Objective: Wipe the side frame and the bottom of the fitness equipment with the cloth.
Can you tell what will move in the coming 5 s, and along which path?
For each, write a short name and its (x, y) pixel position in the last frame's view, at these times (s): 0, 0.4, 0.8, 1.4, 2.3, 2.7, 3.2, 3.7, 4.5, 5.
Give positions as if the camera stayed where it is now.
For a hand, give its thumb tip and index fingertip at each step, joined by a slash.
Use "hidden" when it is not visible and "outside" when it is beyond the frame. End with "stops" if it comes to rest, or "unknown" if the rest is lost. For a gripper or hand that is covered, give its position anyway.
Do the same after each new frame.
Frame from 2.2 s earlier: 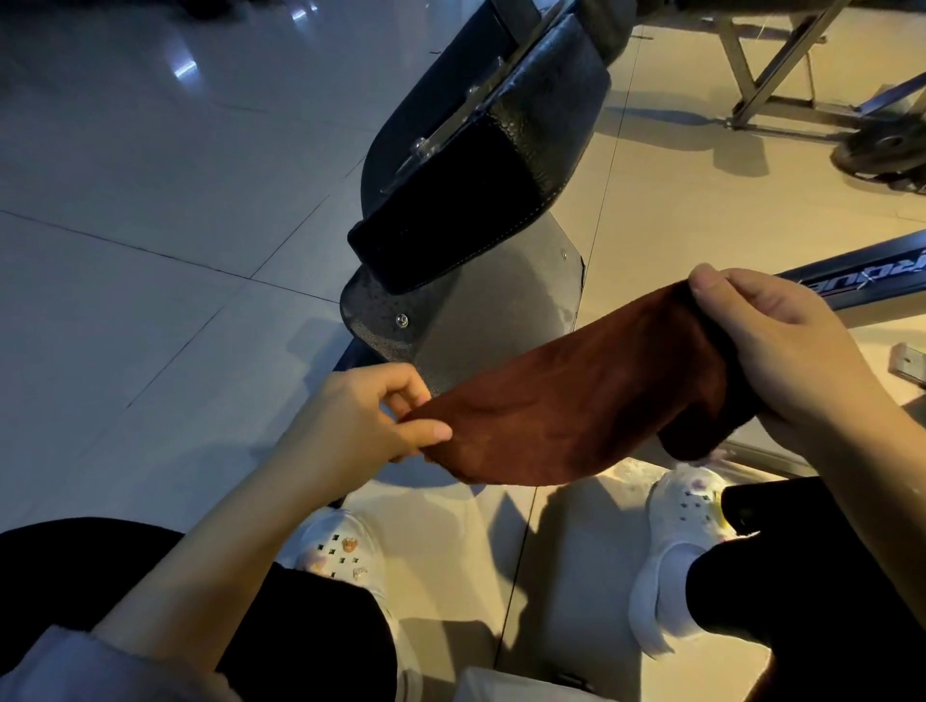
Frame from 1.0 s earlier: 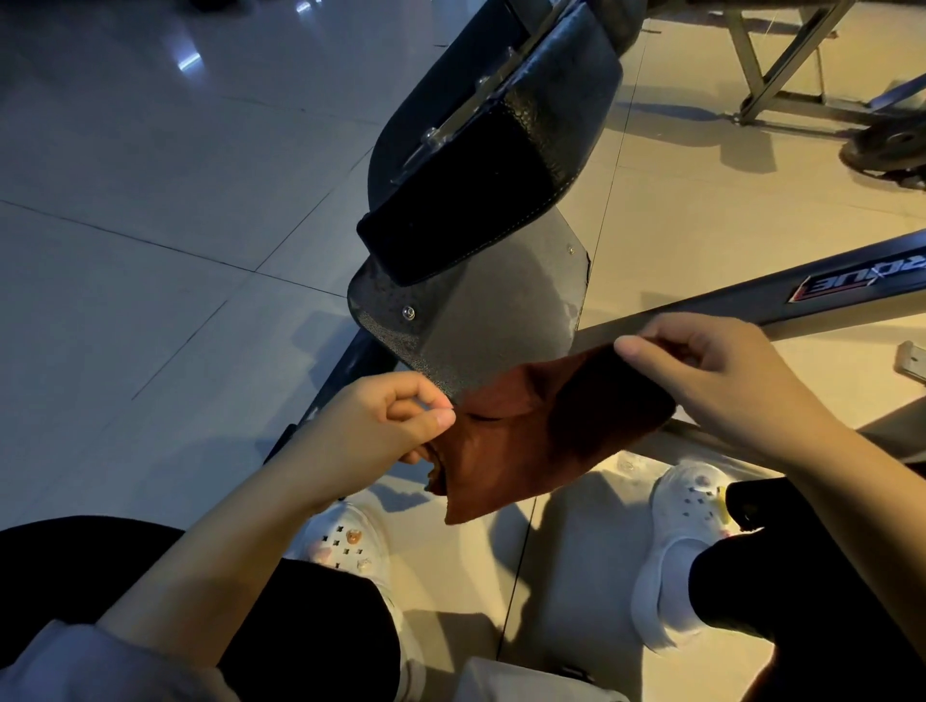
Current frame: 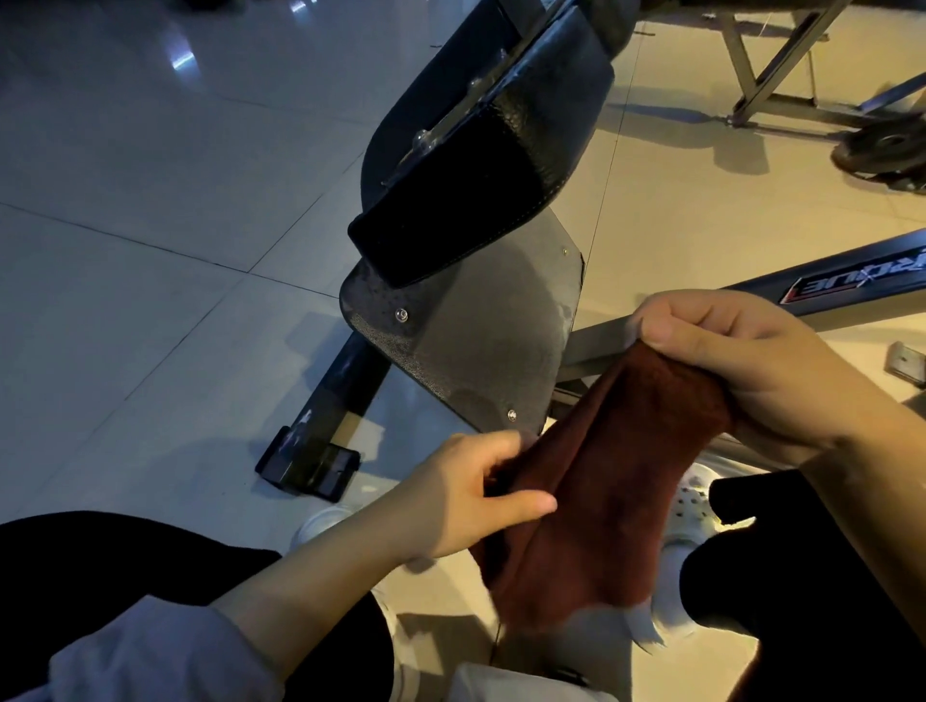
dark red-brown cloth: (600, 485) (601, 413) (570, 463) (530, 371) (543, 104) (566, 75) (570, 120) (510, 166) (447, 199) (234, 186)
left hand: (549, 489)/(560, 446) (487, 414)/(512, 393) (506, 483)/(564, 424) (536, 410)/(543, 335) (400, 227)/(394, 143) (390, 221)/(410, 158) (341, 176)/(381, 161) (354, 97)/(382, 88) (287, 172)/(314, 172) (252, 117)/(275, 119)
right hand: (641, 327)/(632, 365) (658, 310)/(645, 349) (639, 303)/(631, 353) (519, 402)/(532, 382) (479, 129)/(490, 41) outside (506, 150)/(521, 72) (439, 220)/(469, 149) (420, 202)/(447, 154) (236, 168)/(259, 126)

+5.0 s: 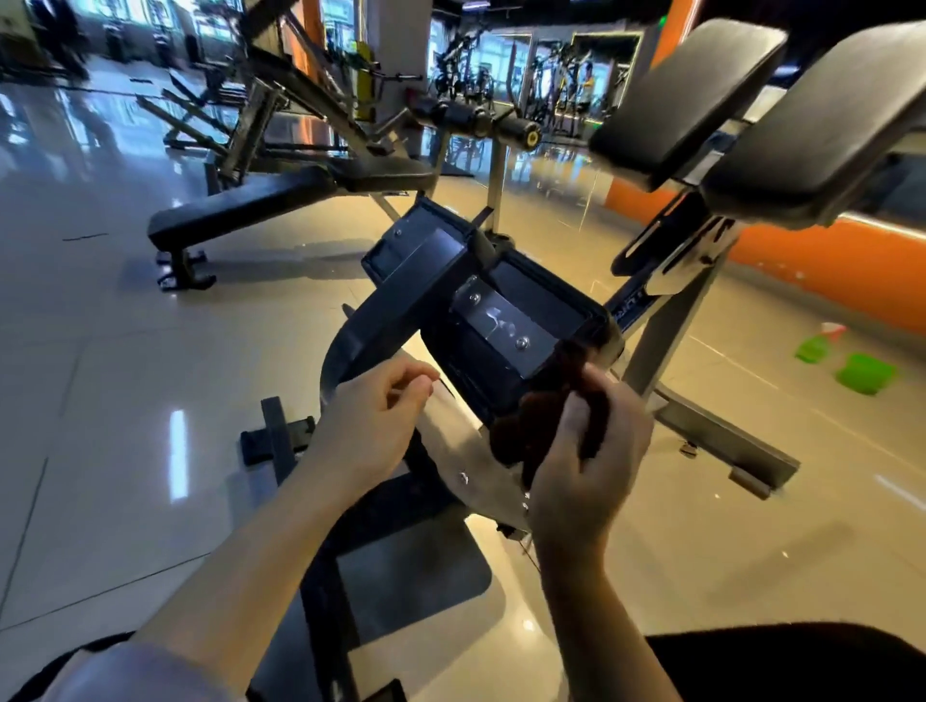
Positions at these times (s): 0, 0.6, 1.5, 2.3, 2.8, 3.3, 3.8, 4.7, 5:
dark red-brown cloth: (550, 417) (545, 339) (546, 338) (537, 315) (547, 326) (531, 275) (530, 285) stops
left hand: (424, 375)/(442, 369) (414, 372)/(428, 362) (403, 330)/(402, 299) (407, 310)/(411, 273) (411, 315)/(412, 272) (407, 308)/(413, 279) stops
right hand: (575, 401)/(590, 371) (471, 372)/(481, 316) (490, 380)/(512, 346) (480, 318)/(517, 283) (492, 341)/(531, 314) (485, 273)/(491, 254) (489, 275)/(490, 260) (515, 285)/(528, 262) (537, 291)/(539, 274)

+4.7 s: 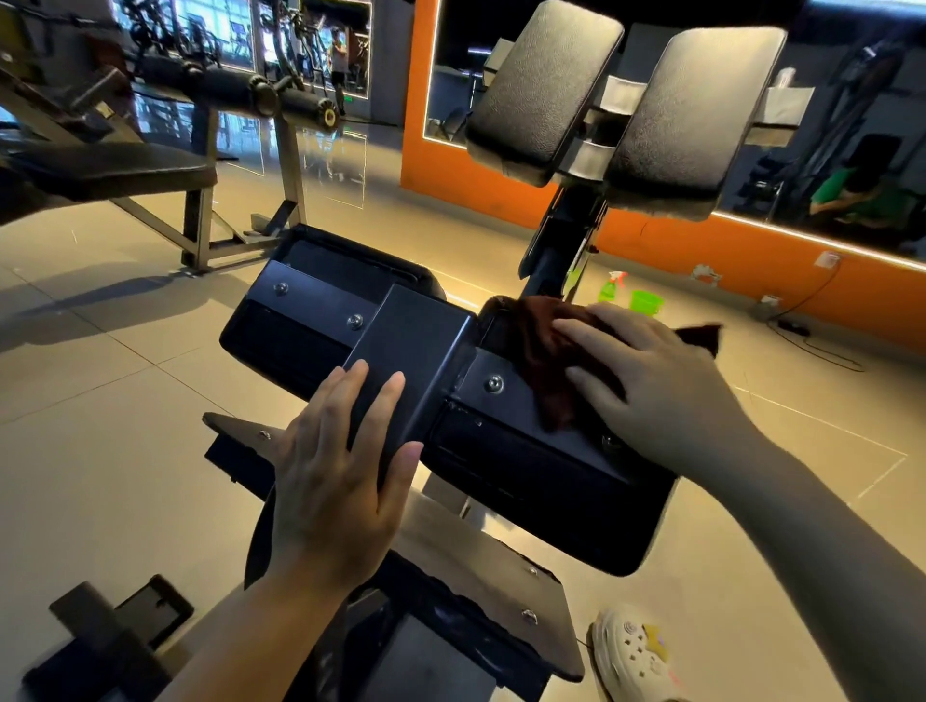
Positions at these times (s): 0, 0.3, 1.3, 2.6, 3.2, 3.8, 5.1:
dark red-brown cloth: (579, 352) (575, 351) (539, 515) (506, 508) (439, 501) (435, 410) (413, 438)
left hand: (410, 433)/(388, 374) (409, 432)/(389, 375) (406, 435)/(391, 374) (478, 426)/(462, 388) (418, 398)/(420, 372) (407, 309)/(388, 308) (436, 439)/(395, 368)
right hand: (568, 360)/(553, 317) (599, 363)/(580, 334) (561, 551)/(519, 530) (523, 442)/(491, 445) (492, 472)/(475, 442) (575, 400)/(580, 367) (592, 396)/(582, 372)

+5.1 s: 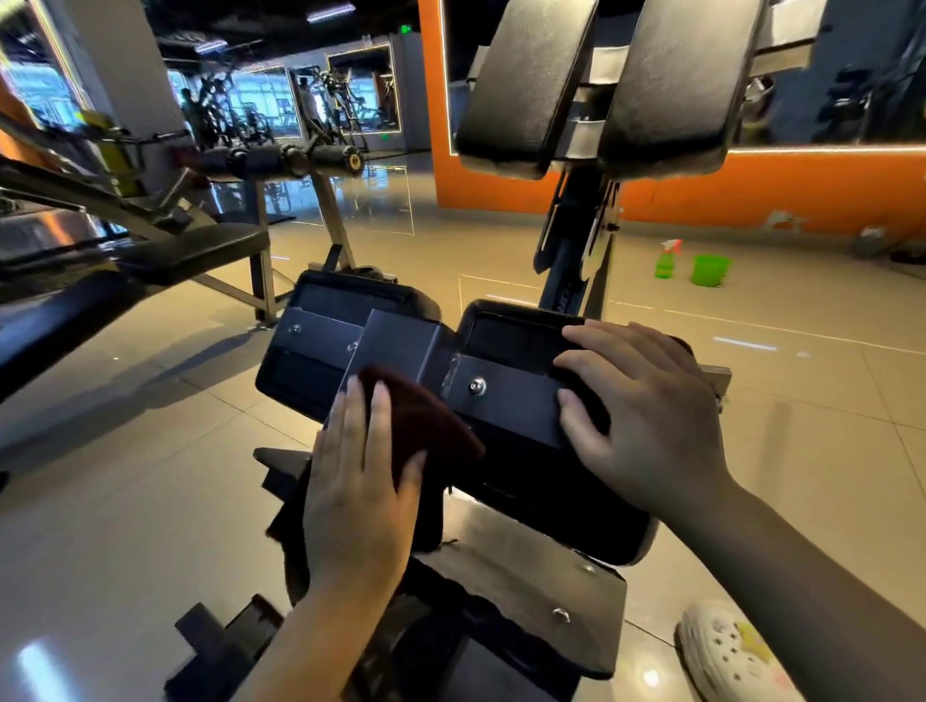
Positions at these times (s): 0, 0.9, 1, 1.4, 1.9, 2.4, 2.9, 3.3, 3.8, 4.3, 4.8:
dark red-brown cloth: (405, 449) (396, 485) (394, 495) (376, 536) (390, 461) (375, 509) (381, 488) (401, 429) (391, 456) (375, 456) (347, 478)
left hand: (426, 447)/(382, 386) (408, 487)/(368, 428) (404, 493)/(366, 434) (399, 529)/(362, 468) (422, 435)/(392, 371) (393, 498)/(360, 447) (409, 478)/(376, 414) (432, 408)/(399, 343) (423, 448)/(402, 369) (352, 448)/(371, 391) (257, 442)/(284, 396)
right hand: (567, 384)/(561, 361) (569, 383)/(565, 362) (570, 382)/(564, 363) (574, 382)/(567, 364) (574, 380)/(570, 363) (575, 381)/(569, 362) (573, 381)/(567, 365) (573, 382)/(569, 365) (562, 392)/(561, 365) (365, 453)/(425, 396) (341, 460)/(420, 434)

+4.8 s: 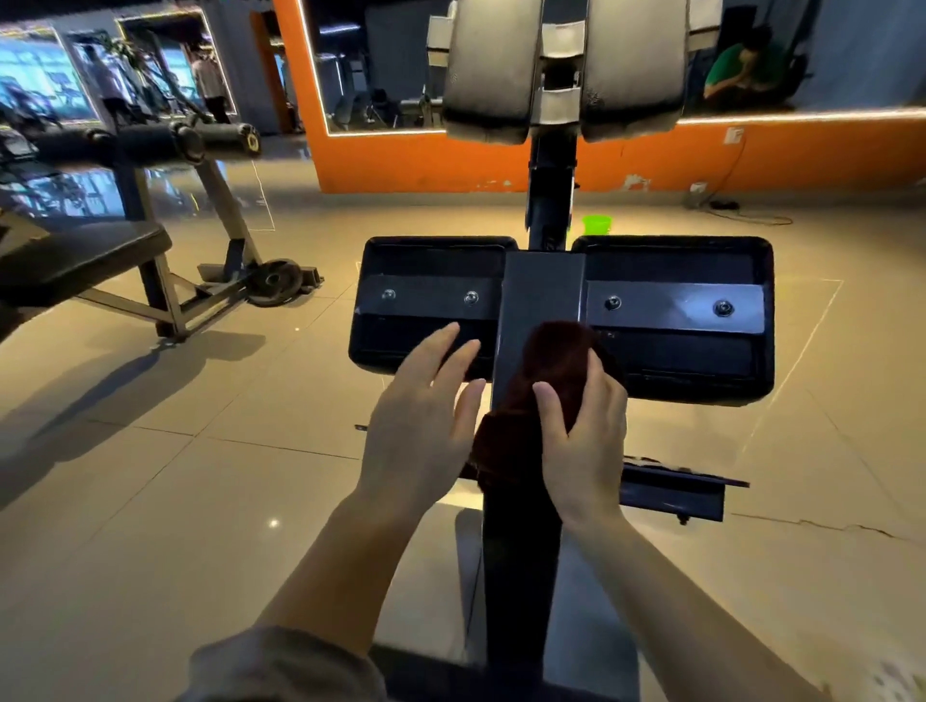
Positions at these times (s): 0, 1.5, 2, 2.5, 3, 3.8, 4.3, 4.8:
dark red-brown cloth: (535, 398) (576, 552) (542, 633) (585, 541) (546, 618) (563, 561) (545, 613) (597, 524)
left hand: (480, 375)/(472, 336) (583, 419)/(591, 398) (576, 421)/(586, 403) (570, 421)/(579, 405) (570, 423)/(577, 408) (572, 422)/(569, 413) stops
right hand: (541, 378)/(588, 347) (537, 572)/(574, 522) (528, 662)/(543, 608) (550, 555)/(581, 498) (543, 646)/(545, 608) (557, 598)/(553, 558) (551, 619)/(541, 609) (585, 537)/(574, 521)

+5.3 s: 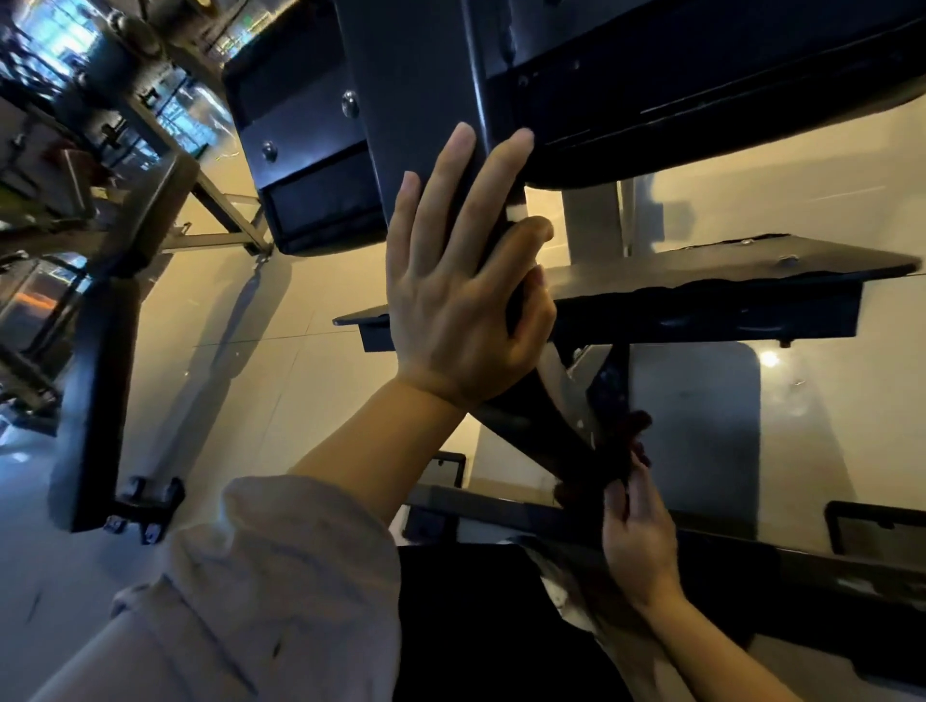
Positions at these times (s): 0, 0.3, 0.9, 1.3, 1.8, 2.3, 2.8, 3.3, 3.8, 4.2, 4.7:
dark red-brown cloth: (611, 452) (616, 475) (584, 408) (597, 407) (592, 415) (596, 416) (601, 443) (609, 480) (602, 452) (594, 425) (594, 425)
right hand: (610, 485)/(610, 449) (616, 486)/(608, 460) (565, 444)/(568, 399) (600, 437)/(586, 417) (593, 428)/(582, 401) (573, 453)/(584, 412) (579, 470)/(597, 439) (605, 494)/(613, 469) (588, 472)/(605, 429) (568, 460)/(594, 422) (564, 455)/(590, 421)

